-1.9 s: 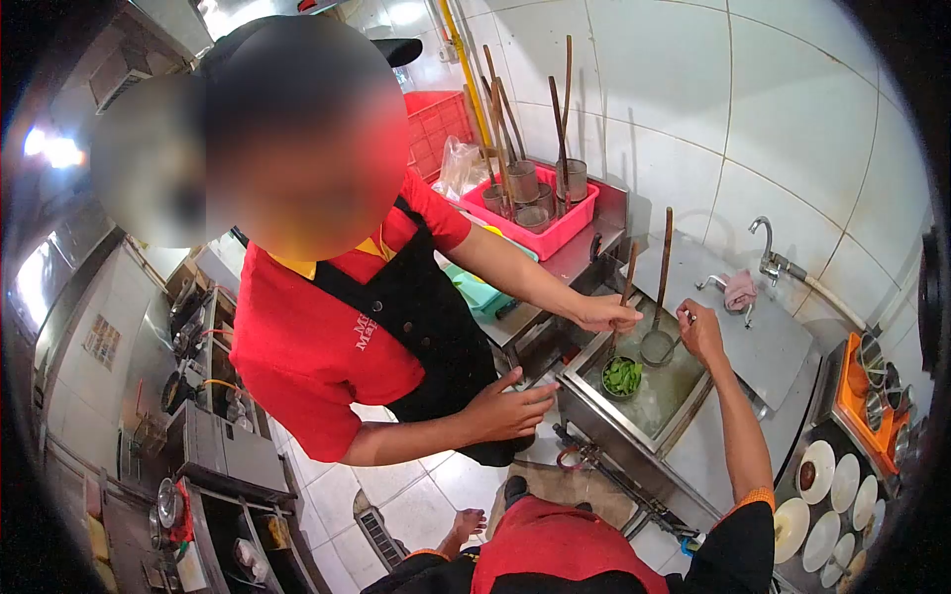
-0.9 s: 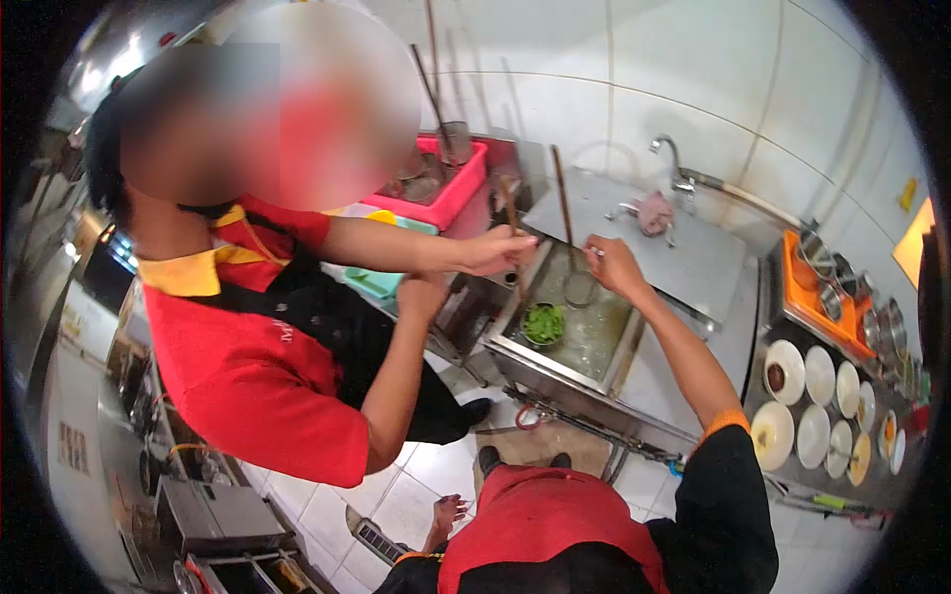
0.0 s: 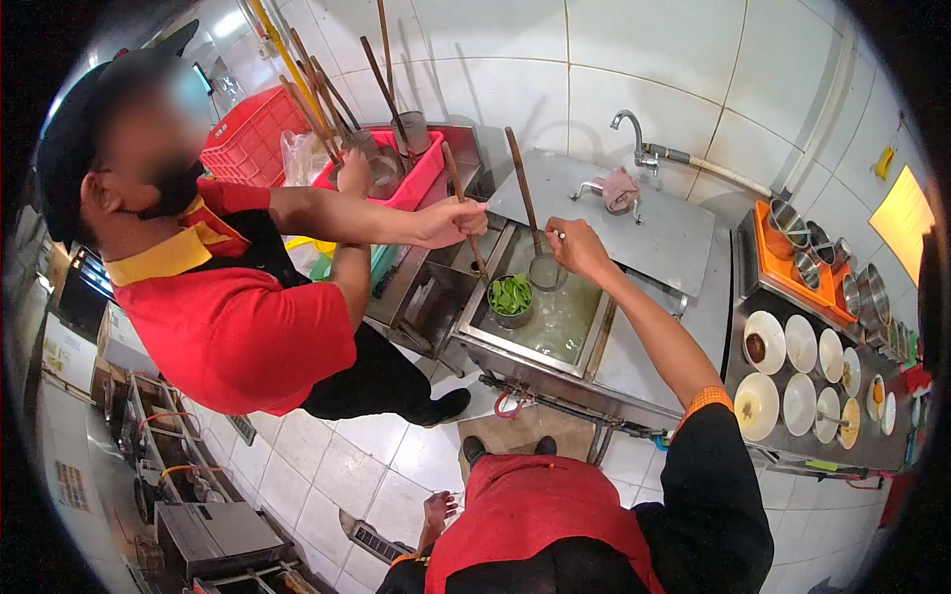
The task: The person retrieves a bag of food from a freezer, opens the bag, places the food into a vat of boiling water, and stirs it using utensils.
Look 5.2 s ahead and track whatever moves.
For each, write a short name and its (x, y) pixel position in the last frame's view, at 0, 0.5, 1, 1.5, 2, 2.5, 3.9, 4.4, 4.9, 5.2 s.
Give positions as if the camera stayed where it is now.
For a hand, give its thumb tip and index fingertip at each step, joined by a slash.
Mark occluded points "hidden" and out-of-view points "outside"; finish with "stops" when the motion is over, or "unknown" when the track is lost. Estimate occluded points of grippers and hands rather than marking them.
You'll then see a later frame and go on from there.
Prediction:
long thin metal tongs: (557, 238) (558, 236) (558, 232) (558, 233) (557, 234) (560, 237) (532, 204) (539, 217) (547, 231) (551, 240)
left hand: (441, 492)/(447, 490) (441, 490)/(448, 490) (442, 491)/(447, 489) (446, 494)/(452, 493) (443, 493)/(451, 491) (460, 432)/(462, 425) (474, 281)/(511, 284) unknown
right hand: (552, 236)/(550, 234) (553, 234)/(551, 232) (552, 232)/(551, 232) (552, 232)/(551, 233) (553, 236)/(551, 234) (553, 239)/(550, 237) (535, 253)/(537, 245) unknown

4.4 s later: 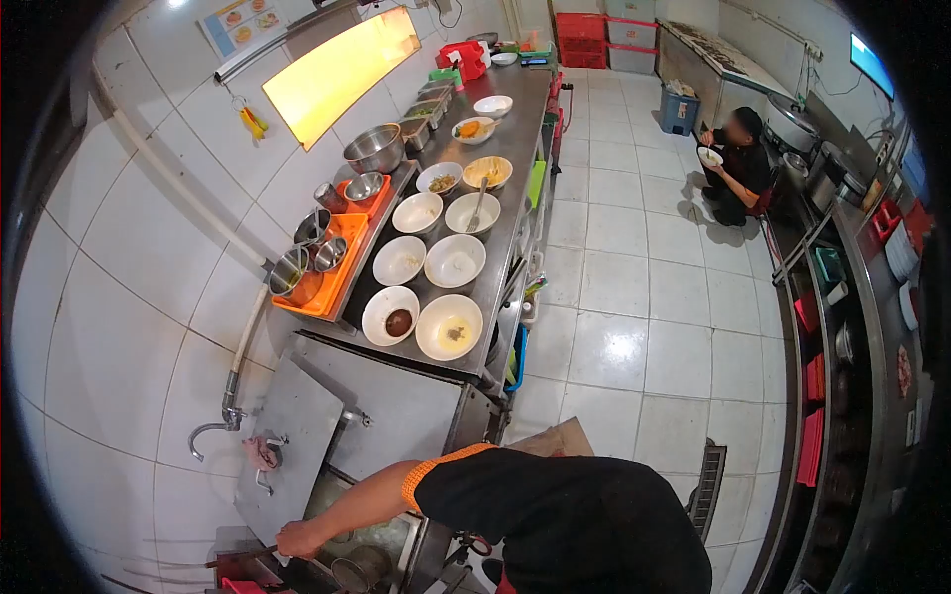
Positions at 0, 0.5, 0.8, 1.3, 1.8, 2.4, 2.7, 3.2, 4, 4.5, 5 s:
long thin metal tongs: (276, 550) (286, 548) (293, 547) (283, 547) (275, 547) (289, 551) (297, 552) (300, 550) (299, 548) (303, 540) (309, 544)

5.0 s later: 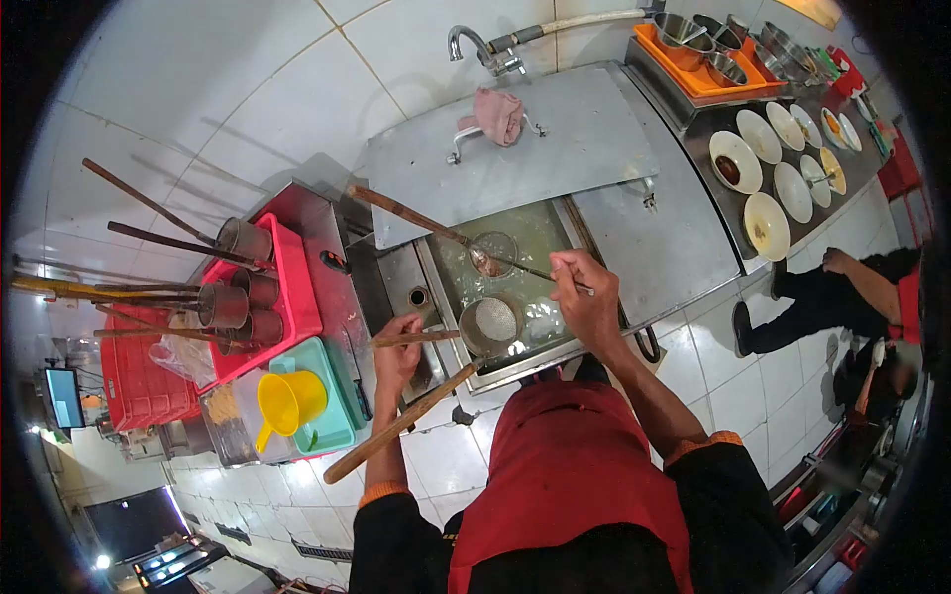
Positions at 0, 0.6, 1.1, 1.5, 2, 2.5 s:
long thin metal tongs: (535, 272) (542, 271) (550, 270) (597, 261) (640, 303) (608, 290)
small clear bag of orange-red food: (484, 261) (489, 256) (492, 252) (494, 249) (499, 208) (488, 139)
left hand: (418, 323)/(416, 319) (470, 270)/(480, 266) (480, 274)/(488, 273) (477, 247)/(485, 244) (478, 189)/(479, 187) (446, 93)/(437, 105)
right hand: (558, 263)/(554, 260) (571, 250)/(568, 251) (580, 249)/(576, 249) (664, 253)/(655, 251) (709, 301)/(697, 297) (653, 255)/(640, 248)

